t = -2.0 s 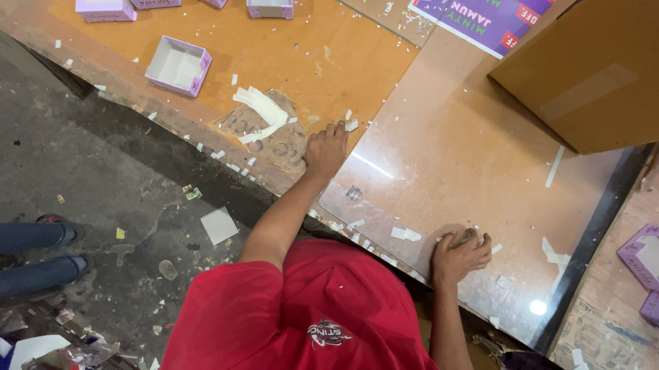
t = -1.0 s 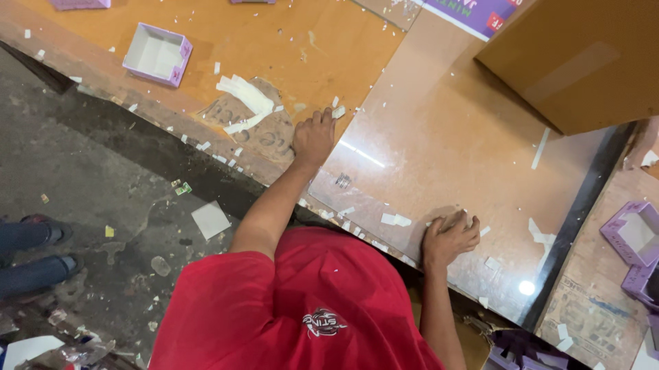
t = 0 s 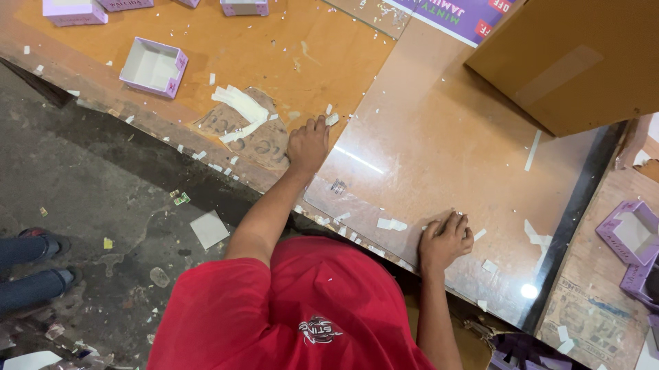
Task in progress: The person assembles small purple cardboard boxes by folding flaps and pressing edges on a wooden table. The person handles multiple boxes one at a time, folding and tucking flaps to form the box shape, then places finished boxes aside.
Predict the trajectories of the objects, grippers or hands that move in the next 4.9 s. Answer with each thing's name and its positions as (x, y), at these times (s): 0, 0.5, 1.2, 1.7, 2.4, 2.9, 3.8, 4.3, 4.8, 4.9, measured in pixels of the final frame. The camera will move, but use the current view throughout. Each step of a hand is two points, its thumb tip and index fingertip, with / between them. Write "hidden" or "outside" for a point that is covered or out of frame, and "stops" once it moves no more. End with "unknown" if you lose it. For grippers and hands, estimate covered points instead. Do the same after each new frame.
small purple cardboard box: hidden outside (338, 8) (408, 173) (394, 172) (393, 170) (400, 164) (406, 175) stops
small whitish rubbing block: (332, 120) (341, 135) (351, 34) (383, 202) hidden hidden hidden (377, 209) (385, 155) (390, 150)
left hand: (329, 129)/(321, 117) (330, 138)/(329, 115) (340, 47)/(338, 40) (373, 204)/(384, 194) (363, 174)/(373, 164) (359, 182)/(369, 175) (354, 178)/(368, 168) (353, 213)/(367, 203) (373, 154)/(386, 145) (376, 154)/(389, 144)
right hand: (437, 222)/(456, 211) (434, 214)/(453, 204) (417, 184)/(439, 175) (417, 188)/(435, 165) (389, 176)/(397, 151) (392, 182)/(396, 153) (404, 174)/(408, 150) (415, 178)/(427, 163) (368, 197)/(384, 197) (370, 198)/(383, 198)

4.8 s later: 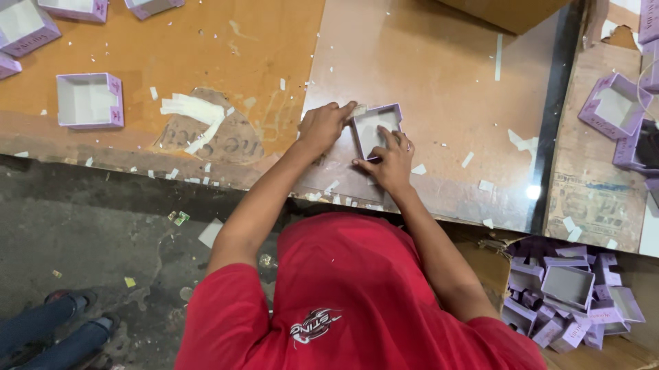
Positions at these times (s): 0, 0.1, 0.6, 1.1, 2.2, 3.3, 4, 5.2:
small purple cardboard box: (378, 131) (380, 126) (378, 128) (380, 127) (373, 132) (357, 142) (487, 243) hidden
small whitish rubbing block: (357, 110) (362, 102) (358, 140) (359, 107) (338, 123) (357, 112) (313, 132) (273, 122)
left hand: (345, 114)/(356, 99) (348, 112)/(358, 96) (347, 146)/(366, 132) (348, 115)/(358, 99) (328, 134)/(330, 118) (343, 135)/(356, 113) (310, 141)/(309, 126) (279, 133)/(265, 129)
right hand: (356, 160)/(372, 153) (358, 160)/(372, 155) (361, 158)/(370, 153) (360, 156)/(372, 154) (361, 173)/(370, 161) (365, 160)/(359, 155) (501, 264)/(509, 243) (455, 157)/(465, 147)

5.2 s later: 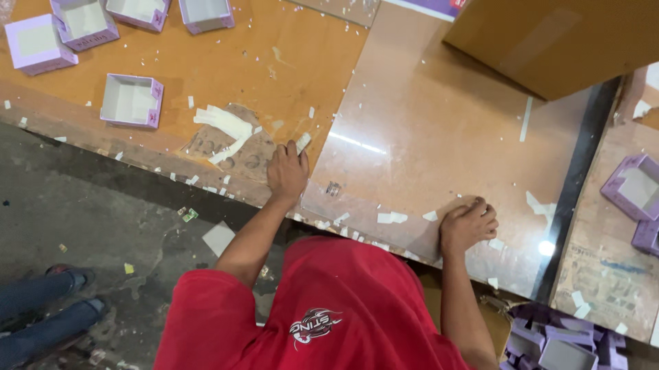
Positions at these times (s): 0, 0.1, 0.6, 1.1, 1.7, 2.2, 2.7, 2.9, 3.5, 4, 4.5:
right hand: (467, 208)/(478, 200) (468, 208)/(479, 199) (469, 212)/(481, 201) (471, 210)/(483, 200) (475, 208)/(498, 199) (472, 208)/(487, 196) (477, 205)/(498, 195) (475, 206)/(492, 195) (473, 204)/(496, 194) (370, 154)/(387, 128) (315, 17)/outside

